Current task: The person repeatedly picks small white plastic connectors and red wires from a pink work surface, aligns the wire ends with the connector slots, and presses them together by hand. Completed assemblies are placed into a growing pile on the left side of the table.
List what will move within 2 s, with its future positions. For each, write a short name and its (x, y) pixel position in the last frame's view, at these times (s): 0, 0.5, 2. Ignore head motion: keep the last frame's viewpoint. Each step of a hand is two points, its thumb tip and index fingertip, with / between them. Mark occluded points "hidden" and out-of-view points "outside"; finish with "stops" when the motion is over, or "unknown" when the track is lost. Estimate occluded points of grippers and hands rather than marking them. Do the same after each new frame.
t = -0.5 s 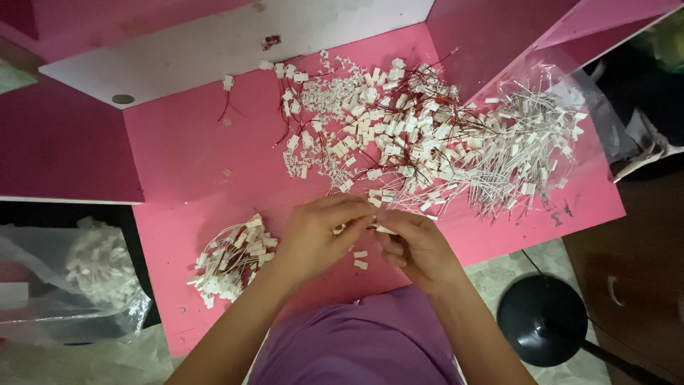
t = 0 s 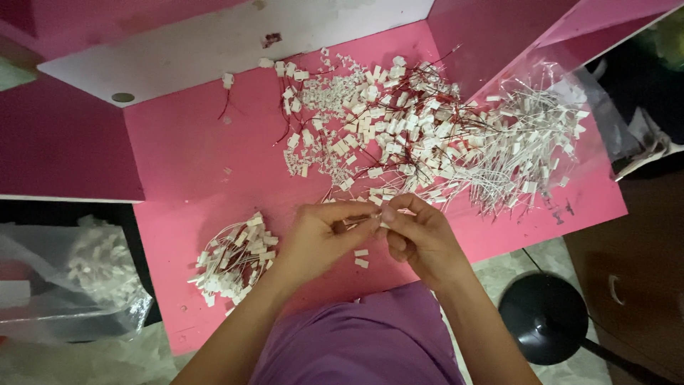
white connector with thin wires: (379, 220) (379, 218) (236, 230)
left hand: (370, 227)/(376, 211) (368, 226)/(379, 204) (231, 239)/(228, 236)
right hand: (392, 212)/(390, 212) (396, 210)/(394, 215) (408, 211)/(403, 216)

